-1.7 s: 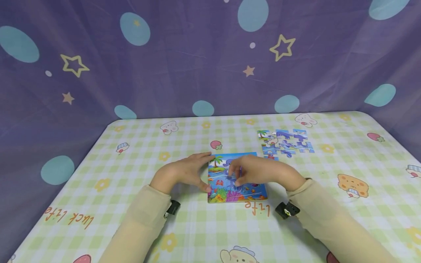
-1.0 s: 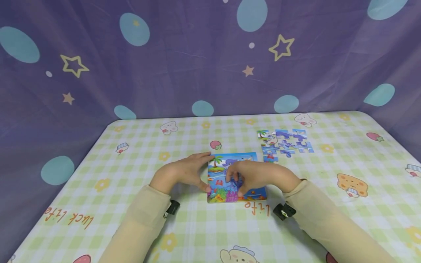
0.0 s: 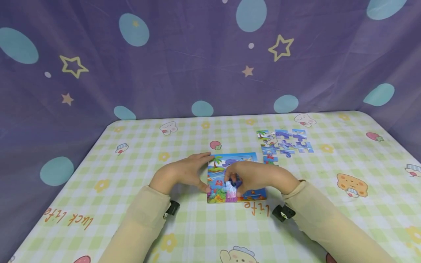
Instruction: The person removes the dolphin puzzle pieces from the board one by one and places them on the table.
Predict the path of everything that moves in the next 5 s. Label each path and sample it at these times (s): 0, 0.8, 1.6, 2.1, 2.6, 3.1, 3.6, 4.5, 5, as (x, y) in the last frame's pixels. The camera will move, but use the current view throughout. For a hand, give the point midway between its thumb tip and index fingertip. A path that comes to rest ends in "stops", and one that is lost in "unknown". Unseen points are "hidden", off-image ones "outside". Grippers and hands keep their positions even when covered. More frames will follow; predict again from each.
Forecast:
puzzle piece with pink coral: (233, 188) (233, 188) (235, 183) (242, 173) (250, 167) (259, 160) (271, 154) (281, 155) (288, 158)
right hand: (226, 189) (223, 186) (228, 177) (235, 167) (242, 161) (252, 155) (261, 150) (273, 150) (277, 155)

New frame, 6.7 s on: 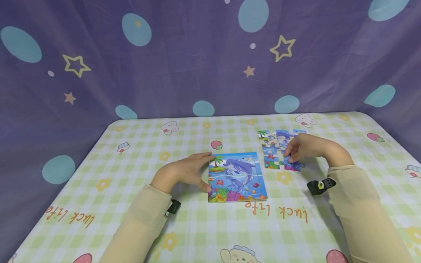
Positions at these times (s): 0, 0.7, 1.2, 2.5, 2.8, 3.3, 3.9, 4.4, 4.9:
right hand: (282, 159) (267, 158) (258, 162) (247, 181) (247, 182) (247, 183) (247, 183) (248, 182) (249, 180)

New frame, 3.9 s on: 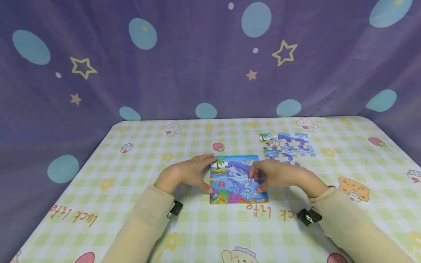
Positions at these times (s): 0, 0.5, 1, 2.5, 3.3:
blue puzzle piece with small fish: (255, 188) (254, 188) (254, 188) (296, 161) (315, 163)
right hand: (249, 185) (250, 184) (251, 181) (292, 156) (308, 155)

